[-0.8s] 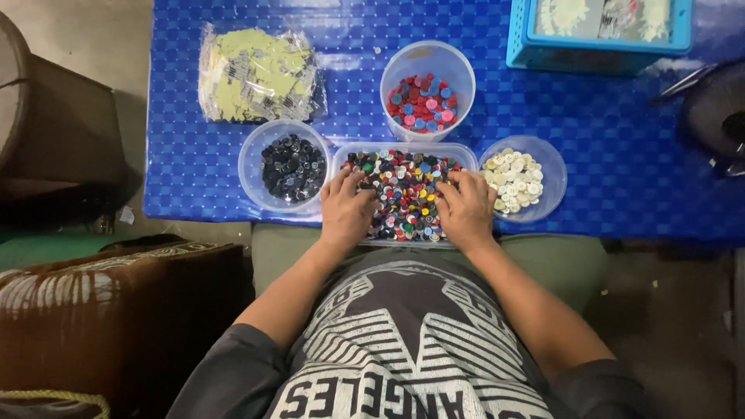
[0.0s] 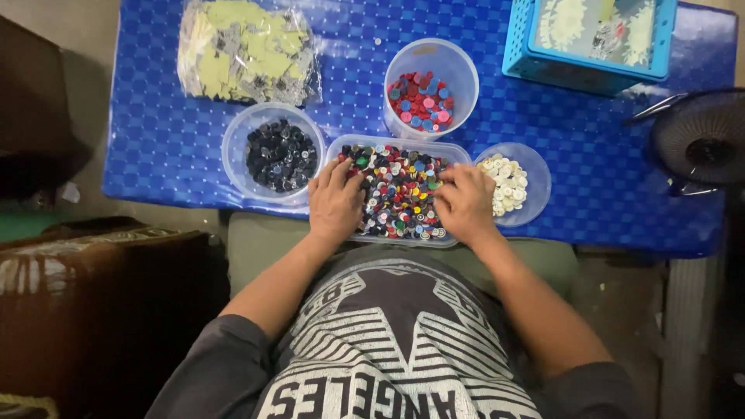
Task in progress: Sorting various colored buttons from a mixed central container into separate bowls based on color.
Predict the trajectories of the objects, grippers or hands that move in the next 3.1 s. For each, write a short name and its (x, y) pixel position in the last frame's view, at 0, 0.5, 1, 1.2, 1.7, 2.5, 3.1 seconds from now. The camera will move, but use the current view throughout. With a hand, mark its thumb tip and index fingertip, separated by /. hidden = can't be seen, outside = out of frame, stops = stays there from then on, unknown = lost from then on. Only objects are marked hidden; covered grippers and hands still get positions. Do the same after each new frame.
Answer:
small cream-white button: hidden hidden hidden hidden (437, 186) (502, 173) hidden
right hand: (436, 195)/(439, 196) (426, 204)/(438, 205) (404, 176)/(390, 168) (415, 197)/(403, 190) (440, 189)/(433, 181) (502, 170)/(505, 179) (464, 199)/(462, 191)

